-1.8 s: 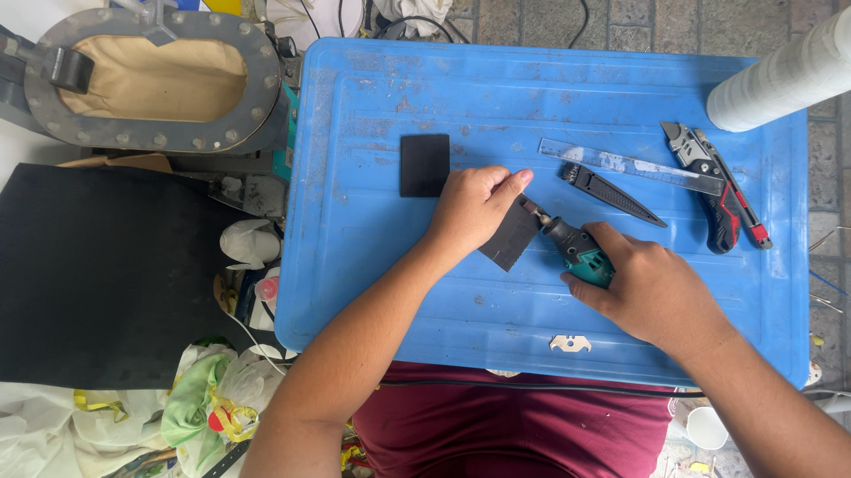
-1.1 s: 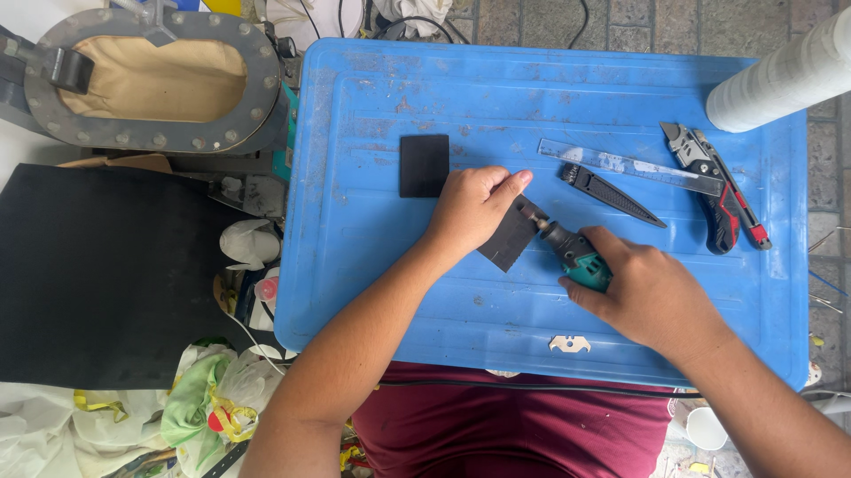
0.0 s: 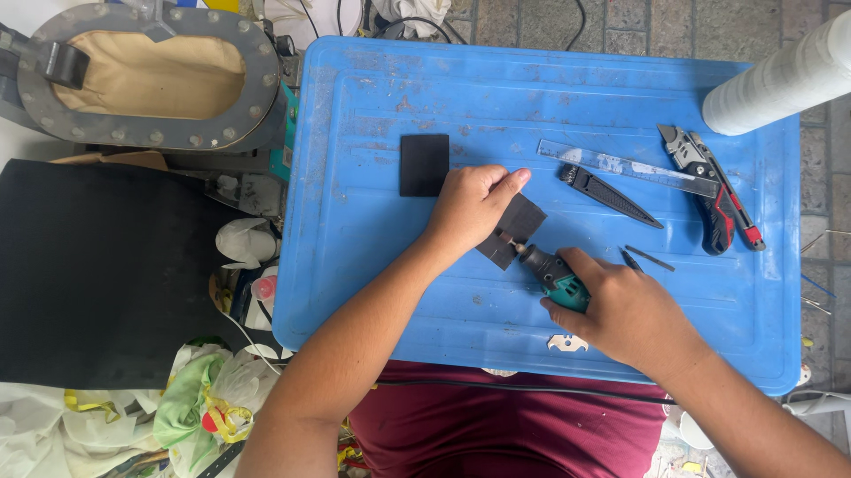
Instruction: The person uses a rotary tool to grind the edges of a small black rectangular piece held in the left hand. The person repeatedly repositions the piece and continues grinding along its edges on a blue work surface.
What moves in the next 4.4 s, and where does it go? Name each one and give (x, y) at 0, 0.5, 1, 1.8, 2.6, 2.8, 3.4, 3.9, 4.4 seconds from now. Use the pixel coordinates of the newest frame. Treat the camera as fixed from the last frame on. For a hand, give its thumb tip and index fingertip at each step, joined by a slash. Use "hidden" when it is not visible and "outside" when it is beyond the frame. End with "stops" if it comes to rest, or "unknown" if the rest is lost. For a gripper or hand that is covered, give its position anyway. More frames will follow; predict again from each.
teal and black rotary tool: (565, 287) (572, 275) (559, 298) (563, 291) (577, 289) (573, 289) (566, 302) (576, 272) (563, 301)
right hand: (550, 305)/(565, 255) (548, 298)/(567, 254) (542, 317)/(556, 264) (541, 315)/(555, 262) (554, 310)/(572, 259) (549, 311)/(566, 261) (547, 325)/(559, 271) (556, 295)/(575, 249) (543, 321)/(556, 265)

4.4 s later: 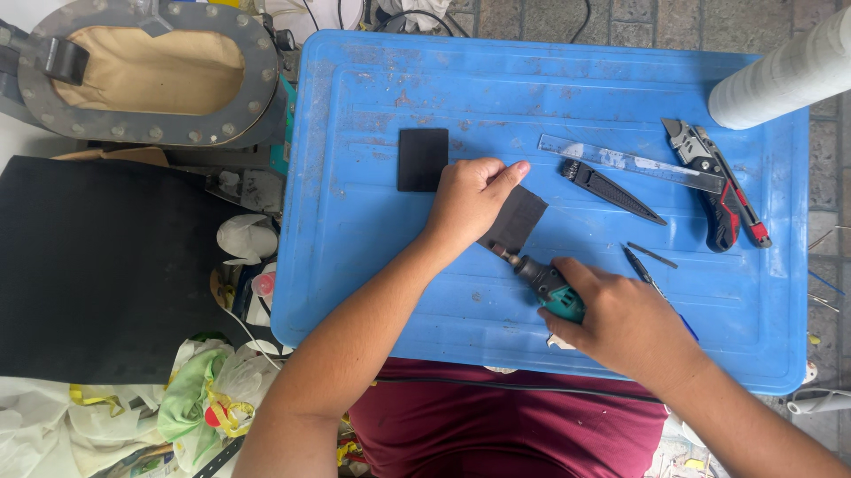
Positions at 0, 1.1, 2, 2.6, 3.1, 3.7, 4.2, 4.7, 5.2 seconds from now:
teal and black rotary tool: (562, 299) (598, 281) (600, 272) (593, 284) (573, 305) (631, 290) (680, 295) (632, 267) (608, 262)
small black rectangular piece: (512, 222) (509, 227) (508, 229) (507, 226) (507, 225) (501, 209) (499, 182) (479, 186) (477, 209)
left hand: (525, 164)/(495, 196) (526, 168)/(496, 199) (527, 171)/(504, 195) (526, 169)/(501, 198) (525, 166)/(499, 196) (524, 193)/(514, 162) (487, 187)/(490, 164) (479, 159)/(480, 165) (487, 177)/(473, 180)
right hand: (543, 319)/(555, 262) (573, 304)/(589, 253) (573, 296)/(592, 248) (569, 310)/(585, 260) (554, 331)/(565, 271) (596, 312)/(604, 270) (667, 285)/(651, 253) (625, 264)/(598, 229) (607, 247)/(572, 227)

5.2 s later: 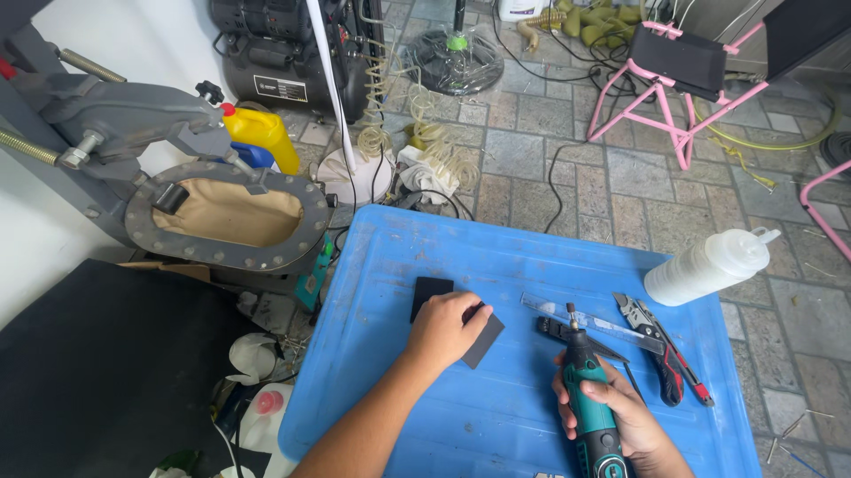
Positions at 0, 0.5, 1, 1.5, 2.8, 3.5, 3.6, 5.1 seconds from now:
teal and black rotary tool: (588, 398) (606, 367) (611, 414) (612, 405) (588, 392) (583, 392) (581, 398) (571, 402)
small black rectangular piece: (479, 336) (479, 344) (479, 344) (501, 322) (506, 349) stops
left hand: (489, 310)/(477, 311) outside outside (517, 343)/(485, 297) (518, 309)/(500, 334) stops
right hand: (585, 384)/(558, 363) (607, 377)/(583, 351) (603, 390)/(580, 359) (596, 386)/(579, 357) (575, 415)/(587, 358) (571, 416)/(582, 360) (567, 420)/(578, 366) (556, 418)/(569, 371)

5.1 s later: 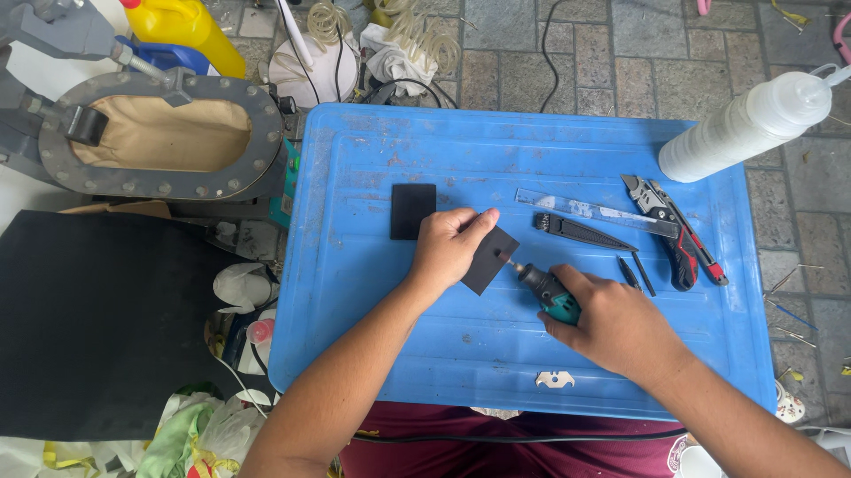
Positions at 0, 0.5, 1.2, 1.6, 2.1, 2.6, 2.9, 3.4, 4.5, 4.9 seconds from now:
teal and black rotary tool: (560, 301) (555, 307) (550, 307) (548, 310) (571, 282) (545, 323) (544, 324) (545, 320) (567, 285) (564, 284)
right hand: (546, 319)/(556, 271) (542, 327)/(550, 278) (536, 326)/(547, 281) (532, 332)/(540, 281) (554, 307)/(565, 261) (533, 341)/(539, 292) (533, 341)/(539, 293) (532, 342)/(538, 293) (547, 309)/(562, 264) (548, 310)/(561, 262)

